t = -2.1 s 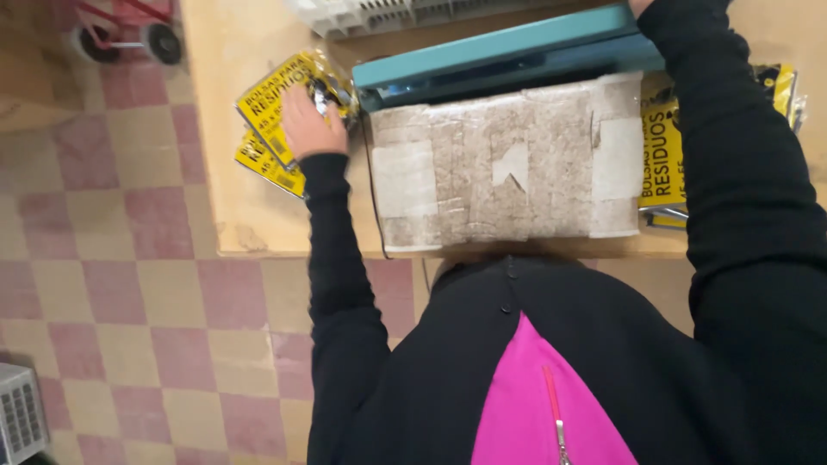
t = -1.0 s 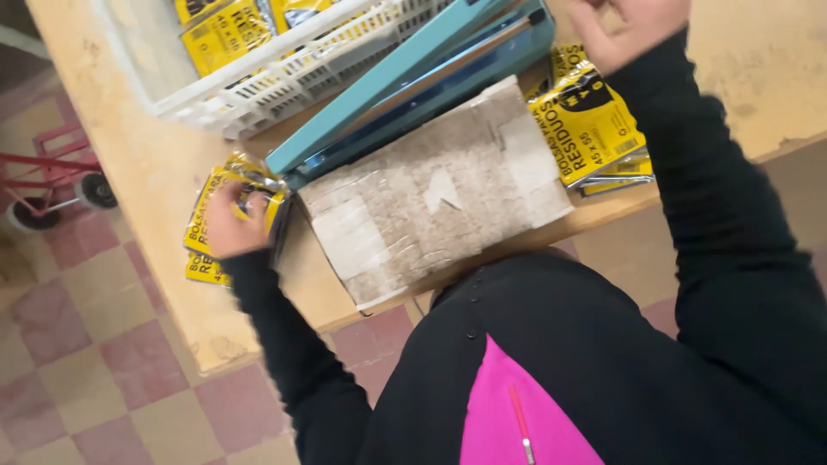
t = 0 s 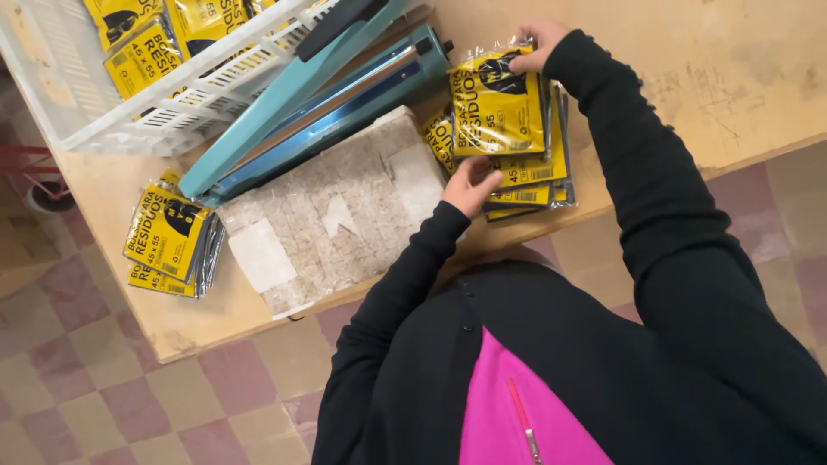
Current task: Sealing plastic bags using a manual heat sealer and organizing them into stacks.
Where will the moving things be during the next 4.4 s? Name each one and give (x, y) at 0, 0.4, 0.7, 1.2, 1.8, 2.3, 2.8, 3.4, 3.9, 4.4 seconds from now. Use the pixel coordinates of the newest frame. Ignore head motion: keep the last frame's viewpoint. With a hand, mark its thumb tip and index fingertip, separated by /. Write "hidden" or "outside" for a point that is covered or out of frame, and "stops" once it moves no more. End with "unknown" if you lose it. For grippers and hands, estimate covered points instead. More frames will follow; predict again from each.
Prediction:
yellow trash bag packets: (498, 103) (572, 123) (646, 76) (690, 41) (705, 47) (719, 37) (719, 37) hidden hidden hidden
yellow trash bag packets: hidden hidden hidden (544, 157) (544, 157) (539, 149) (535, 151) (704, 40) (670, 45) (701, 47)
yellow trash bag packets: hidden hidden hidden hidden hidden hidden hidden (536, 167) (536, 167) (516, 185)
left hand: (500, 174)/(489, 156) (523, 134)/(522, 113) (585, 85)/(582, 66) (633, 42)/(605, 32) (520, 180)/(477, 175) (524, 174)/(507, 173) (537, 199)/(515, 201) (638, 61)/(611, 57) (622, 68)/(593, 61) (520, 241)/(497, 237)
right hand: (513, 65)/(523, 49) (627, 127)/(651, 107) (705, 86)/(700, 65) (668, 44)/(665, 13) (642, 76)/(647, 28) (518, 118)/(524, 100) (512, 129)/(514, 104) (718, 25)/outside (664, 49)/(723, 3) (532, 162)/(527, 124)

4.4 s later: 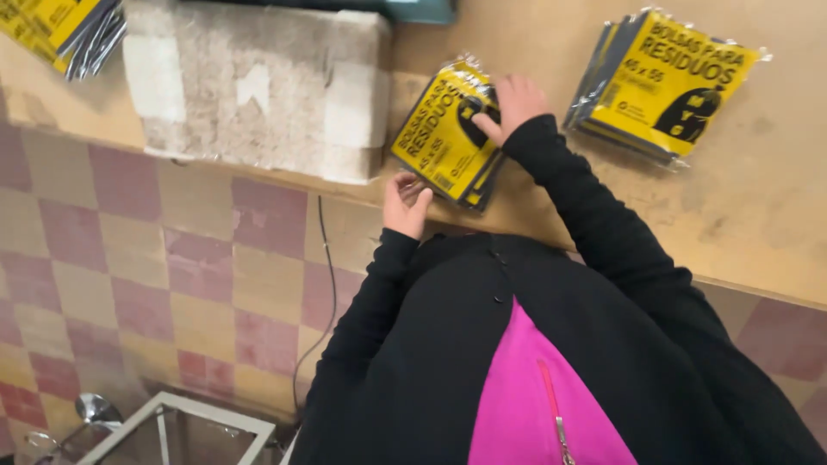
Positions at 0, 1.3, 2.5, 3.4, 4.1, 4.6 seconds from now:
yellow trash bag packets: (450, 132) (676, 94) (679, 103) hidden hidden hidden
yellow trash bag packets: hidden (456, 140) (468, 159) (670, 106) (663, 109) hidden
yellow trash bag packet: hidden hidden hidden (451, 151) (467, 176) (688, 99)
left hand: (432, 190)/(415, 177) (637, 62)/(621, 23) (453, 213)/(449, 206) (627, 85)/(611, 62) (437, 139)/(430, 131) (501, 133)/(493, 120)
right hand: (478, 119)/(493, 78) (702, 81)/(732, 75) (482, 149)/(484, 128) (687, 108)/(718, 105) (494, 163)/(509, 116) (716, 96)/(733, 77)

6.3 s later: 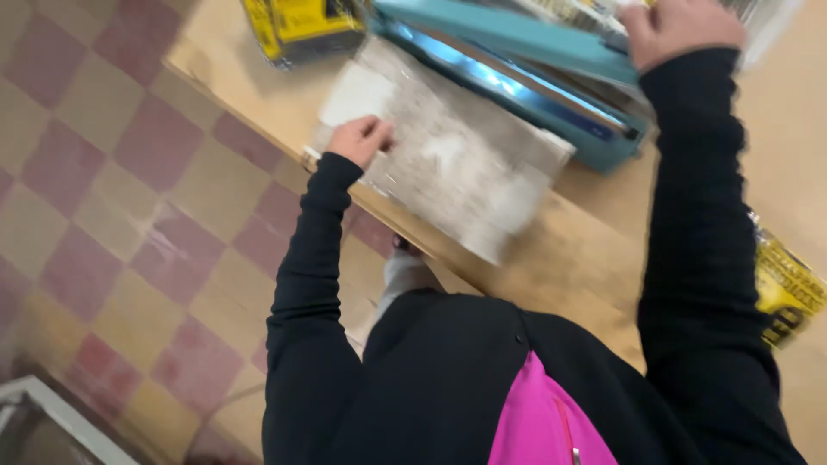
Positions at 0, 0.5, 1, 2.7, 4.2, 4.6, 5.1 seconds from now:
teal heat sealer with hinged arm: hidden (541, 70) (526, 81) (551, 41) (554, 66) (549, 49) (532, 86)
yellow trash bag packet: (310, 15) outside outside (467, 120) (483, 88) (485, 91) (478, 84)
left hand: (392, 120)/(389, 133) outside outside (458, 71)/(454, 57) (455, 64)/(442, 61) (455, 63)/(444, 63) (454, 66)/(440, 69)

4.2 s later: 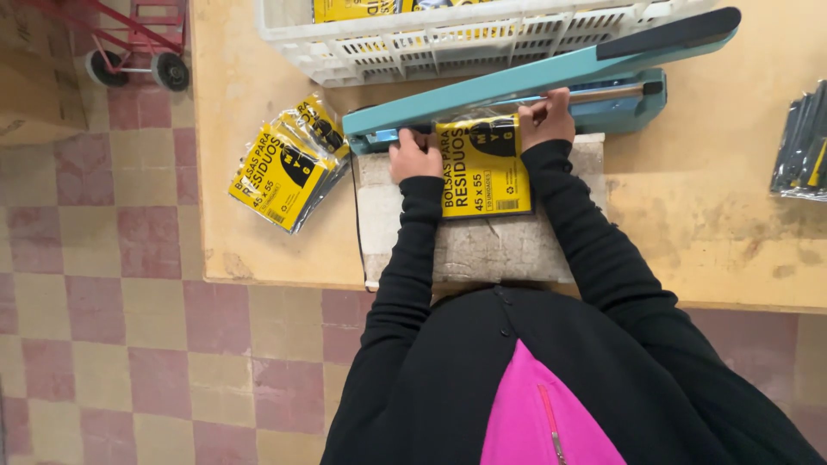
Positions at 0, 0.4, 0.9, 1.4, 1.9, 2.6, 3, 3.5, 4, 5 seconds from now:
teal heat sealer with hinged arm: (523, 88) (519, 90) (511, 113) (525, 115) (515, 125) (532, 120) (530, 122) (536, 114) (567, 123) (567, 123)
yellow trash bag packet: (483, 164) (482, 159) (476, 171) (465, 230) (465, 230) (497, 168) (501, 168) (509, 189) (551, 202) outside
left hand: (432, 135)/(420, 140) (431, 134)/(421, 140) (435, 142)/(424, 152) (496, 194)/(468, 180) (472, 181)/(467, 179) (470, 176)/(454, 178) (476, 172)/(450, 165) (474, 158)/(462, 157) (470, 181)/(469, 177) (780, 232)/(766, 229)
right hand: (524, 105)/(545, 97) (493, 57)/(517, 49) (500, 81)/(535, 72) (565, 106)/(575, 101) (564, 110)/(582, 102) (522, 112)/(565, 90) (520, 110)/(559, 93) (535, 94)/(560, 77) (552, 173)/(565, 146) outside

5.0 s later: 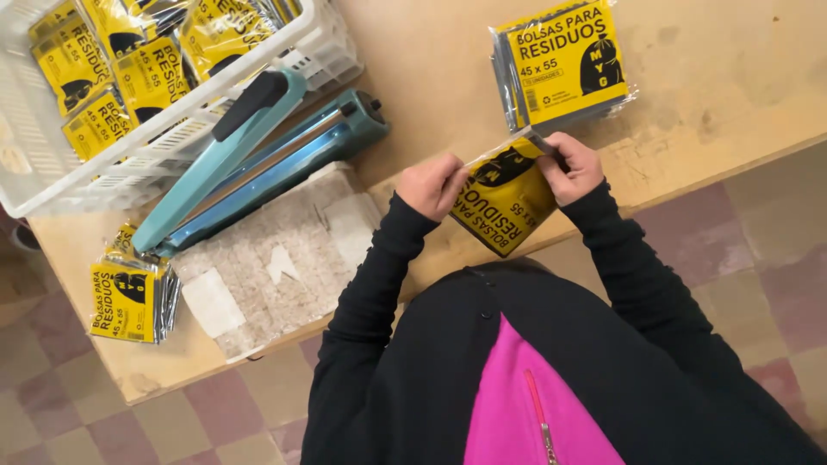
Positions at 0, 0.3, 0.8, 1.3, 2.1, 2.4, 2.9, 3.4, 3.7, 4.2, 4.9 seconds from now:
teal heat sealer with hinged arm: (246, 168) (246, 168) (246, 168) (246, 168) (246, 168) (246, 168) (246, 168) (246, 168) (246, 168) (311, 135) (317, 139)
yellow trash bag packet: (507, 196) (556, 144) (591, 43) (586, 38) (537, 73) stops
yellow trash bag packet: (125, 301) (125, 301) (125, 301) (125, 301) (153, 249) (203, 240) (165, 287) (314, 200) (310, 198) (319, 190) (305, 196)
left hand: (465, 172)/(457, 174) (473, 154)/(474, 147) (535, 28)/(532, 11) (544, 64)/(531, 10) (157, 224)/(142, 223) (167, 216)/(166, 217) (151, 295)/(147, 297) (276, 185)/(270, 191) (288, 178)/(280, 182) (283, 182)/(282, 191) (182, 237)/(161, 237)
right hand: (541, 154)/(538, 152) (593, 124)/(594, 113) (618, 59)/(648, 34) (604, 65)/(637, 37) (374, 172)/(373, 171) (332, 221)/(329, 216) (254, 251)/(233, 205) (349, 126)/(359, 124) (308, 140)/(321, 136) (289, 110)/(321, 95) (304, 118)/(332, 99)

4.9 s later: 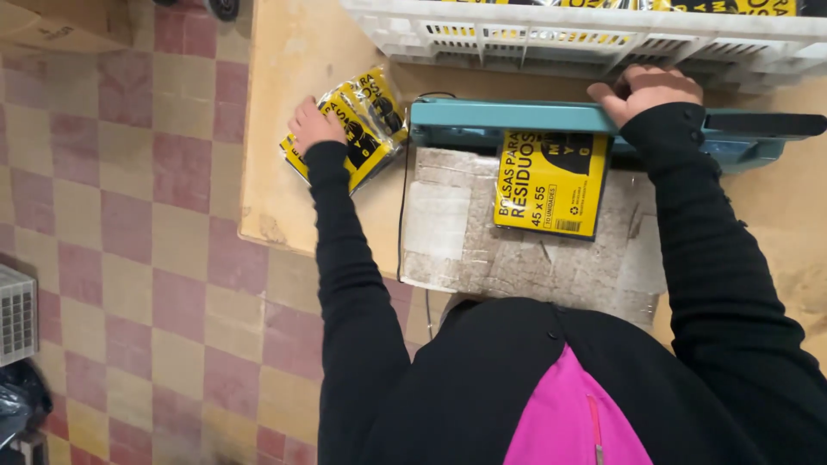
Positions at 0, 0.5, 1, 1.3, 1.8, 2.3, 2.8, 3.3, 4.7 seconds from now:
teal heat sealer with hinged arm: (601, 124) (600, 120) (611, 110) (632, 123) stops
yellow trash bag packet: (552, 181) (552, 181) (552, 181) (570, 174) (649, 187) (753, 271) stops
yellow trash bag packet: (329, 139) (344, 145) (342, 139) (368, 206) (502, 261) (567, 247) (566, 187) (561, 212) (563, 229)
left hand: (333, 112)/(313, 99) (323, 100)/(318, 98) (297, 125)/(293, 123) (312, 202)/(306, 203) (447, 259)/(444, 257) (513, 206)/(514, 203) (518, 141)/(504, 142) (511, 158)/(508, 133) (521, 182)/(508, 166)
right hand: (591, 90)/(624, 89) (592, 84)/(625, 88) (604, 72)/(635, 71) (637, 124)/(636, 130) (701, 190)/(727, 181) (670, 238)/(683, 204) (613, 142)/(638, 129) (608, 179)/(634, 141) (610, 182)/(622, 156)

